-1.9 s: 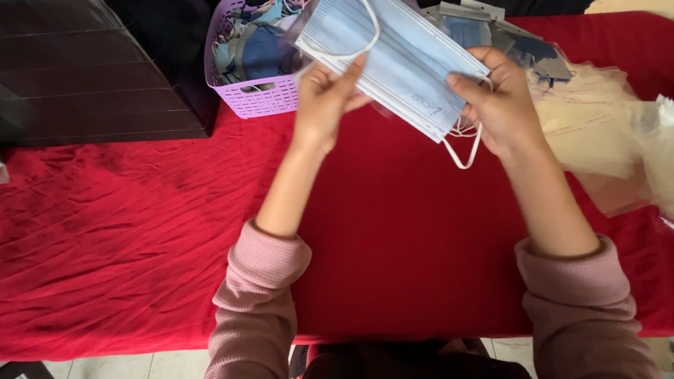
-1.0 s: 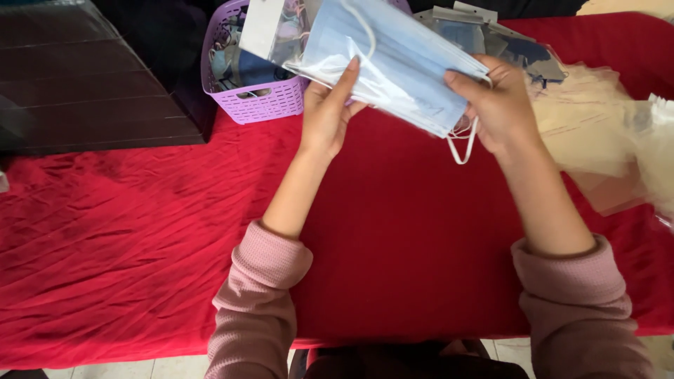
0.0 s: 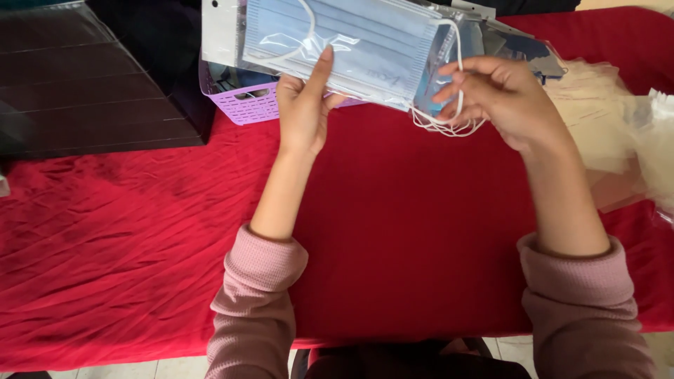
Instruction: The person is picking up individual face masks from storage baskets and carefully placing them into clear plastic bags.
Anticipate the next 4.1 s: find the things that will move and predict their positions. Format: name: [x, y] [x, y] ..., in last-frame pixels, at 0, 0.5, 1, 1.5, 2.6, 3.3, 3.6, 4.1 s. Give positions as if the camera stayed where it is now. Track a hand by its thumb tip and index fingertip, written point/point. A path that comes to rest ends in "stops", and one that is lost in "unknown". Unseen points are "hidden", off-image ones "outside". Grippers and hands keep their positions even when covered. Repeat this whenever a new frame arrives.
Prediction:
pale blue face mask: [342, 48] [344, 51] [374, 54] [356, 51] [364, 47] [387, 46] [378, 58] [381, 59]
clear plastic bag with white header: [329, 47] [334, 49] [358, 49] [341, 48] [347, 44] [374, 43] [367, 54] [373, 55]
left hand: [329, 58]/[320, 103] [335, 56]/[322, 104] [364, 72]/[342, 118] [348, 62]/[328, 116] [353, 65]/[341, 111] [413, 109]/[396, 80] [415, 108]/[393, 84] [408, 106]/[389, 88]
right hand: [453, 78]/[437, 74] [434, 78]/[441, 74] [473, 47]/[426, 37] [447, 75]/[429, 64] [427, 84]/[443, 73] [466, 55]/[449, 46] [429, 93]/[420, 59] [463, 74]/[452, 82]

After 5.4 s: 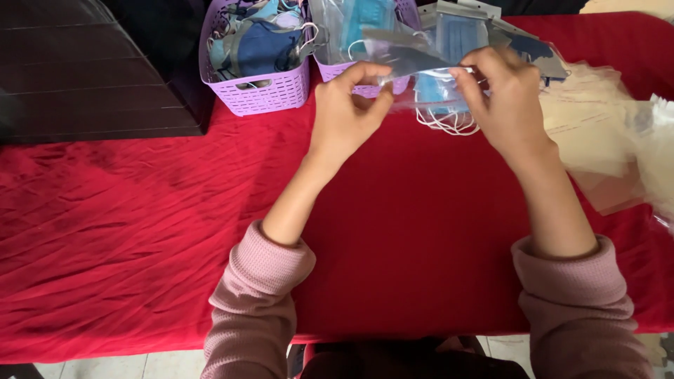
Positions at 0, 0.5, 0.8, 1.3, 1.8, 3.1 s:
pale blue face mask: [416, 63] [413, 76] [415, 76] [409, 79] [407, 90] [438, 46]
clear plastic bag with white header: [413, 63] [411, 74] [413, 73] [408, 77] [406, 87] [438, 44]
left hand: [385, 91]/[392, 75] [385, 105]/[394, 94] [398, 98]/[400, 94] [401, 117]/[407, 102] [406, 130]/[412, 106] [400, 130]/[400, 109]
right hand: [452, 67]/[465, 69] [449, 98]/[443, 91] [453, 78]/[449, 74] [435, 94]/[436, 89] [433, 120]/[434, 101] [463, 75]/[467, 48]

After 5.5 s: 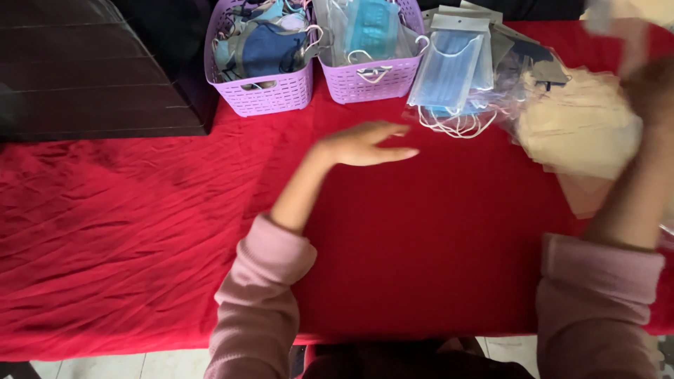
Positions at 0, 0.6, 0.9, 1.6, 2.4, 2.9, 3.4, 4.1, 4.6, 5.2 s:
clear plastic bag with white header: [623, 37] [358, 130] [353, 123] [341, 126] [340, 128] [326, 119] [317, 118] [315, 114] [325, 115] [315, 124]
turquoise face mask: [373, 28] [373, 28] [373, 28] [373, 28] outside [430, 98] [436, 188] [415, 185] [407, 194] [389, 204]
left hand: [411, 152]/[407, 128] [362, 161]/[349, 127] [363, 153]/[348, 125] [361, 151]/[346, 128] [357, 154]/[341, 126] [349, 144]/[331, 122] [345, 142]/[328, 121] [344, 137]/[332, 123] [350, 140]/[338, 128] [351, 142]/[331, 126]
right hand: [614, 56]/[623, 84] [381, 142]/[375, 126] [389, 149]/[389, 108] [407, 27]/[402, 19] outside [476, 89]/[465, 66] [463, 159]/[444, 148] [434, 161]/[423, 148] [413, 179]/[409, 147] [386, 188]/[393, 181]

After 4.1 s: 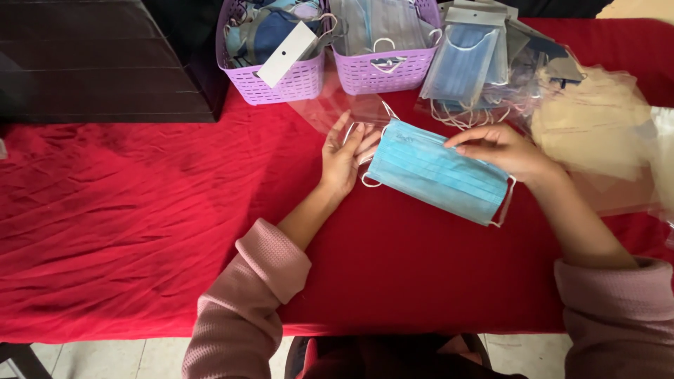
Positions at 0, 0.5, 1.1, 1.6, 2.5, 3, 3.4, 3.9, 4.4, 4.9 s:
clear plastic bag with white header: [333, 103] [342, 105] [332, 113] [335, 113] [329, 114] [329, 113] [330, 112] [329, 112] [328, 112] [345, 117]
turquoise face mask: [440, 172] [427, 183] [413, 191] [396, 210] [443, 179] [457, 183] [460, 184] [457, 194] [442, 185] [450, 196]
left hand: [361, 126]/[348, 113] [367, 130]/[354, 118] [368, 132]/[347, 116] [369, 138]/[348, 120] [364, 133]/[343, 119] [365, 133]/[344, 119] [365, 133]/[345, 119] [363, 133]/[343, 119] [362, 132]/[351, 123] [370, 137]/[363, 125]
right hand: [453, 152]/[442, 139] [429, 170]/[426, 139] [403, 177]/[411, 171] [366, 195]/[370, 184] [449, 149]/[432, 110] [460, 146]/[429, 126] [457, 153]/[444, 129] [456, 170]/[443, 156] [444, 153]/[437, 150] [419, 175]/[438, 179]

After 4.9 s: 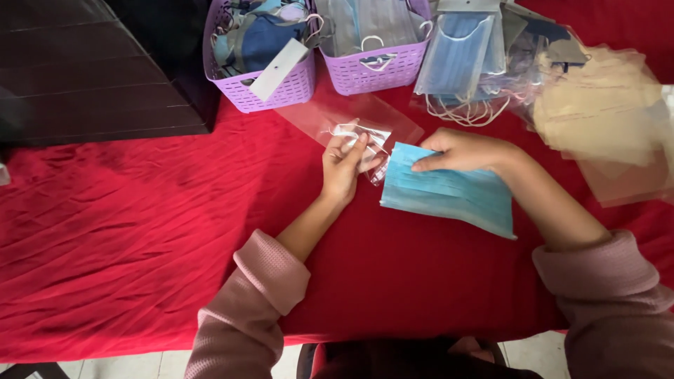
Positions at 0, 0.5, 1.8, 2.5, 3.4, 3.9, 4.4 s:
clear plastic bag with white header: [337, 116] [342, 116] [357, 117] [361, 122] [359, 123] [360, 121] [368, 123]
turquoise face mask: [448, 192] [443, 175] [453, 165] [455, 165] [437, 179] [428, 189] [431, 189]
left hand: [364, 135]/[357, 123] [372, 140]/[366, 123] [383, 151]/[369, 117] [379, 147]/[368, 116] [384, 152]/[371, 120] [379, 148]/[373, 121] [385, 150]/[373, 124]
right hand: [415, 171]/[435, 174] [413, 153]/[423, 151] [429, 136]/[434, 128] [428, 130]/[437, 115] [421, 131]/[427, 136] [412, 129]/[405, 133] [411, 135]/[407, 130]

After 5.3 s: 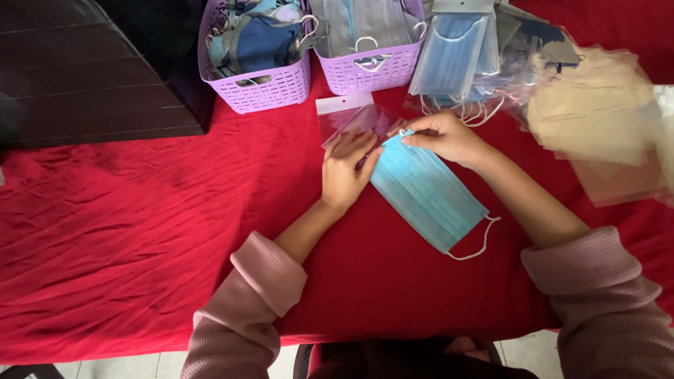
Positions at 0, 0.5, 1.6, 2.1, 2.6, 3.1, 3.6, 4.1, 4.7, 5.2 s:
clear plastic bag with white header: [360, 123] [357, 122] [374, 120] [361, 116] [345, 111] [353, 119] [352, 114] [361, 123] [347, 128] [351, 132]
turquoise face mask: [428, 192] [423, 194] [422, 178] [427, 149] [415, 150] [408, 151] [389, 137] [393, 135] [377, 126] [386, 132]
left hand: [382, 148]/[379, 135] [380, 146]/[380, 134] [374, 141]/[351, 125] [367, 144]/[326, 121] [368, 139]/[304, 122] [371, 143]/[317, 132] [378, 148]/[335, 110] [389, 162]/[372, 130] [350, 148]/[341, 125] [362, 150]/[348, 128]
right hand: [399, 140]/[398, 134] [394, 142]/[390, 139] [406, 120]/[426, 95] [420, 135]/[427, 90] [415, 131]/[419, 95] [407, 130]/[428, 90] [422, 132]/[434, 91] [421, 130]/[438, 94] [419, 126]/[420, 111] [429, 131]/[429, 114]

